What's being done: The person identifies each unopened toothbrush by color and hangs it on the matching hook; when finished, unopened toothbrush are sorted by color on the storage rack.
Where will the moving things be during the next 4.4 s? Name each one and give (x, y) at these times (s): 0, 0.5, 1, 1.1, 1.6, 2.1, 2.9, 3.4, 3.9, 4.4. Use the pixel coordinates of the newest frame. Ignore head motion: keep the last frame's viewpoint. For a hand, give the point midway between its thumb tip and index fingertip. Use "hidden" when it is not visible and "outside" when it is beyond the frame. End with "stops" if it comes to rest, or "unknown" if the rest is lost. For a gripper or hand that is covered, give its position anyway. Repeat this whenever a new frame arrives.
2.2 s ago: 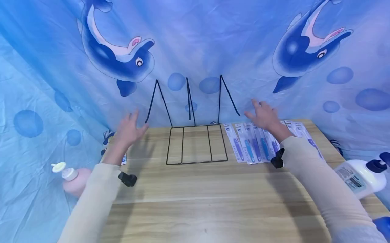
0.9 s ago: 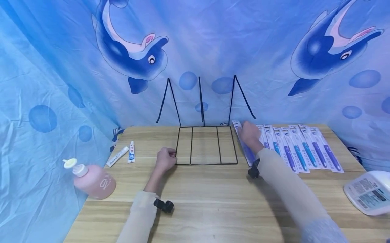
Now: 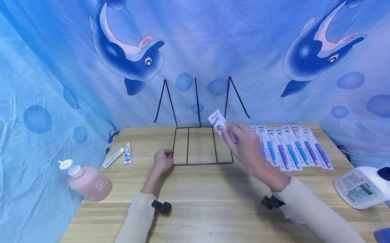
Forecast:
packaged purple toothbrush: (229, 137) (216, 138) (211, 130) (208, 126) (202, 109) (197, 100) stops
right hand: (220, 129) (208, 133) (202, 123) (201, 120) (197, 102) (193, 90) (193, 94) (213, 103) (244, 128) (246, 133)

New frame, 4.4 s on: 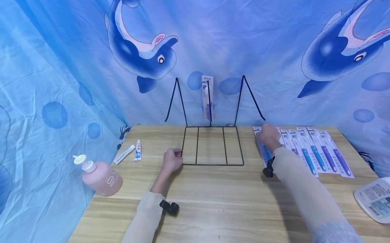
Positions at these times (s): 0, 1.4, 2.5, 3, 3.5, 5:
packaged blue toothbrush: (263, 148) hidden (275, 136) (256, 108) (246, 97) (246, 99)
right hand: (259, 135) (281, 120) (261, 123) (247, 100) (242, 90) (268, 135)

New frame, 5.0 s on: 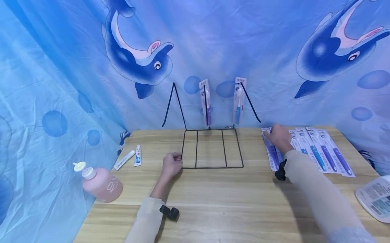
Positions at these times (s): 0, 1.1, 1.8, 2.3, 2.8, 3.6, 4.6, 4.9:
packaged purple toothbrush: (272, 151) (278, 142) (293, 139) (258, 147) (221, 150) (208, 120) (205, 105) (206, 104)
right hand: (267, 137) (272, 126) (280, 116) (250, 128) (215, 139) (204, 111) (201, 94) (205, 99)

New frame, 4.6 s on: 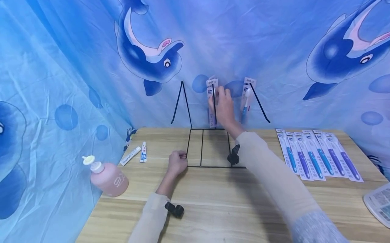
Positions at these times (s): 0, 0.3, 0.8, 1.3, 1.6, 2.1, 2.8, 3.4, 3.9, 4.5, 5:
packaged blue toothbrush: (289, 151) (289, 151) (289, 151) (289, 151) (291, 150) (290, 148) (293, 138) (303, 134) (294, 142) (281, 142) (260, 122)
right hand: (210, 93) (213, 98) (252, 120) (284, 135) (285, 140) (284, 138) (287, 121) (292, 117) (287, 133) (276, 133) (259, 115)

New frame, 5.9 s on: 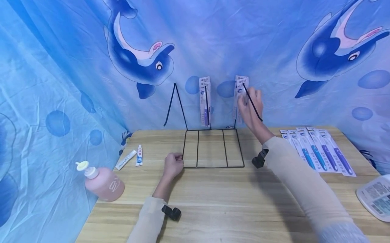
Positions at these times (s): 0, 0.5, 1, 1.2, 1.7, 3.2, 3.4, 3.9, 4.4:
packaged purple toothbrush: (292, 145) (292, 145) (292, 145) (292, 145) (292, 152) (300, 130) (299, 128) (256, 141) (225, 143)
right hand: (241, 94) (242, 106) (284, 125) (289, 134) (290, 140) (289, 108) (288, 104) (247, 123) (220, 134)

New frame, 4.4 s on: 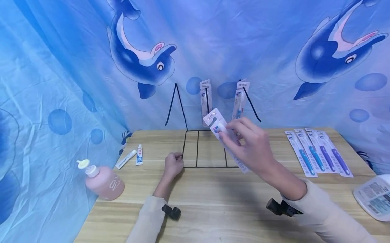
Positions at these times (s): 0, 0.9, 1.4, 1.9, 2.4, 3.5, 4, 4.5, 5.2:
packaged purple toothbrush: (227, 140) (213, 125) (207, 113) (207, 107) stops
packaged blue toothbrush: (302, 154) (302, 154) (302, 154) (302, 154) (302, 154) (302, 154) (302, 154) (298, 141) hidden
right hand: (221, 133) (210, 120) (205, 105) (204, 99) (203, 100) (289, 127) (295, 140) (295, 137) (292, 123)

